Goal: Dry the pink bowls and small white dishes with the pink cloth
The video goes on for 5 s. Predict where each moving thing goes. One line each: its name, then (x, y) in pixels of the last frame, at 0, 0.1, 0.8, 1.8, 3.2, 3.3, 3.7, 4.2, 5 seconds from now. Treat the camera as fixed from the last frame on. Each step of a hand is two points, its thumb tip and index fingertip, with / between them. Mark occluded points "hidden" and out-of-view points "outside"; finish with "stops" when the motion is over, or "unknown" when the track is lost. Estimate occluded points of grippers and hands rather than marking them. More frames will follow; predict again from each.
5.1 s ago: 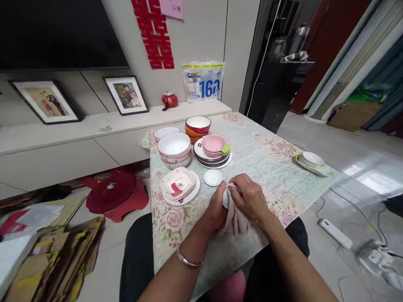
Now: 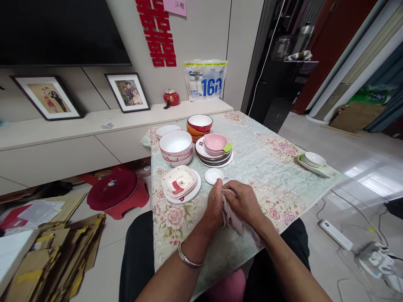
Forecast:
pink cloth: (232, 216) (230, 213) (228, 211) (233, 220) (231, 209) (234, 206) (235, 206) stops
left hand: (223, 179)/(228, 188) (222, 178)/(232, 187) (223, 178)/(230, 186) (228, 185)/(227, 189) (233, 188)/(231, 186) (233, 191)/(232, 187) stops
right hand: (226, 190)/(223, 192) (227, 185)/(224, 186) (227, 183)/(223, 183) (228, 193)/(226, 199) (228, 182)/(222, 178) (234, 177)/(228, 173) (232, 179)/(226, 176) (237, 175)/(233, 174) (239, 175)/(234, 175)

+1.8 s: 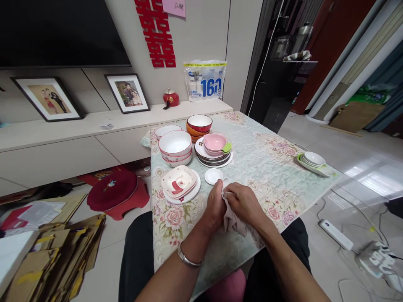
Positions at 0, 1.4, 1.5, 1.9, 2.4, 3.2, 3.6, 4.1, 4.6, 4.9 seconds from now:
pink cloth: (232, 220) (230, 209) (233, 206) (234, 206) (237, 204) (237, 205) (234, 207) (241, 206) (233, 215) (238, 206)
small white dish: (224, 190) (222, 187) (226, 184) (227, 186) (230, 183) (230, 185) (227, 186) (233, 182) (224, 189) (231, 184)
left hand: (227, 185)/(226, 189) (232, 188)/(230, 186) (232, 191)/(231, 187) (232, 192)/(232, 189) (233, 190)/(232, 188) (235, 192)/(234, 189) (231, 191)/(233, 189) (237, 190)/(235, 185) (230, 191)/(229, 194) (232, 194)/(230, 195)
right hand: (227, 193)/(225, 199) (227, 182)/(221, 178) (233, 177)/(228, 173) (231, 179)/(226, 176) (237, 175)/(233, 174) (238, 175)/(233, 175) (233, 179)/(226, 176) (242, 174)/(237, 176) (229, 187)/(221, 179) (239, 176)/(233, 173)

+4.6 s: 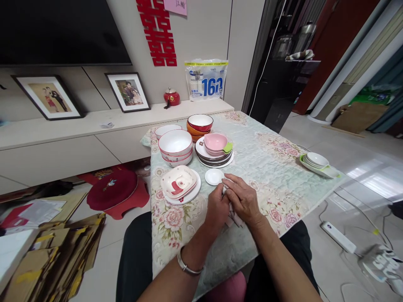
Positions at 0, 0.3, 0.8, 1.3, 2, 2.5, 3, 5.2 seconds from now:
pink cloth: (234, 217) (239, 207) (241, 213) (237, 211) (239, 224) (237, 228) (238, 220) (238, 220)
small white dish: (225, 190) (232, 185) (233, 184) (226, 183) (227, 186) (220, 183) (220, 184) (321, 158)
left hand: (231, 192)/(230, 195) (233, 195)/(231, 196) (229, 182)/(232, 183) (229, 182)/(229, 177) (234, 189)/(227, 175) (224, 183)/(223, 176) (209, 175)/(221, 174) unknown
right hand: (230, 188)/(222, 179) (241, 176)/(234, 174) (240, 183)/(239, 180) (236, 186)/(233, 179) (228, 194)/(228, 201) (226, 195)/(221, 198) (237, 187)/(231, 180) (249, 175)/(244, 172)

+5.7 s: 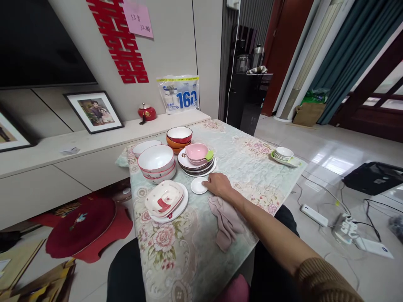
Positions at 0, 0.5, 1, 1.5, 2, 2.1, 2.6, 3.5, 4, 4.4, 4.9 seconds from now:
pink cloth: (226, 221) (226, 221) (226, 221) (229, 177) (213, 181) (211, 181) (214, 181) (210, 181) (219, 186) (215, 191) (219, 184)
small white dish: (200, 185) (221, 179) (206, 182) (210, 182) (212, 188) (211, 189) (213, 188) (212, 188) (210, 182) stops
right hand: (206, 181)/(209, 183) (223, 176)/(228, 179) (222, 190)/(222, 191) (231, 169)/(229, 169) (213, 186)/(209, 188) (213, 190)/(209, 192) (211, 184)/(209, 182) (216, 186)/(209, 183) (214, 193)/(209, 190) (211, 195)/(208, 192) (211, 190)/(211, 188)

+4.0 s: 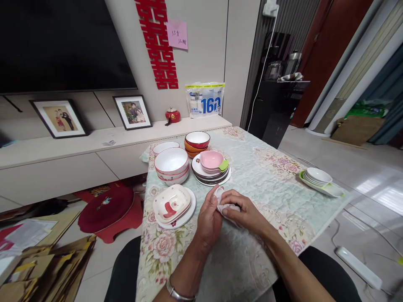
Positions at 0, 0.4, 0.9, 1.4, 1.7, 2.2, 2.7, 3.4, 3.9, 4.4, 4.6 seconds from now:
left hand: (216, 195)/(218, 186) (211, 192)/(214, 185) (219, 195)/(214, 186) (222, 197)/(214, 186) (213, 191)/(222, 197) (218, 193)/(220, 196) (223, 197)/(217, 189) (222, 196)/(220, 192) stops

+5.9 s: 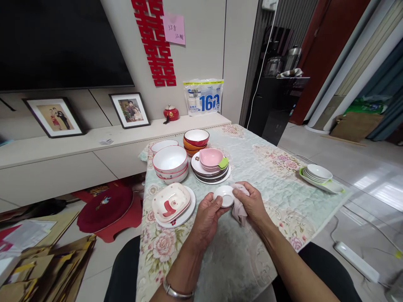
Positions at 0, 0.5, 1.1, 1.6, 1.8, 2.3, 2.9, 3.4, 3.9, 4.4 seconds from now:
pink cloth: (240, 207) (226, 208) (234, 207) (234, 209) (236, 211) (231, 216) (232, 214) (235, 210) stops
left hand: (224, 196)/(224, 194) (230, 203)/(228, 198) (229, 207)/(231, 205) (228, 206)/(231, 204) (229, 207)/(231, 204) (228, 201)/(227, 195) (229, 204)/(228, 197) (229, 203)/(229, 199) (229, 204)/(230, 208) (227, 200)/(229, 199)
right hand: (232, 190)/(233, 188) (223, 201)/(217, 198) (228, 194)/(227, 195) (229, 194)/(228, 193) (229, 193)/(228, 193) (226, 198)/(222, 199) (228, 195)/(225, 197) (229, 193)/(228, 194) (233, 190)/(230, 192) (232, 190)/(230, 191)

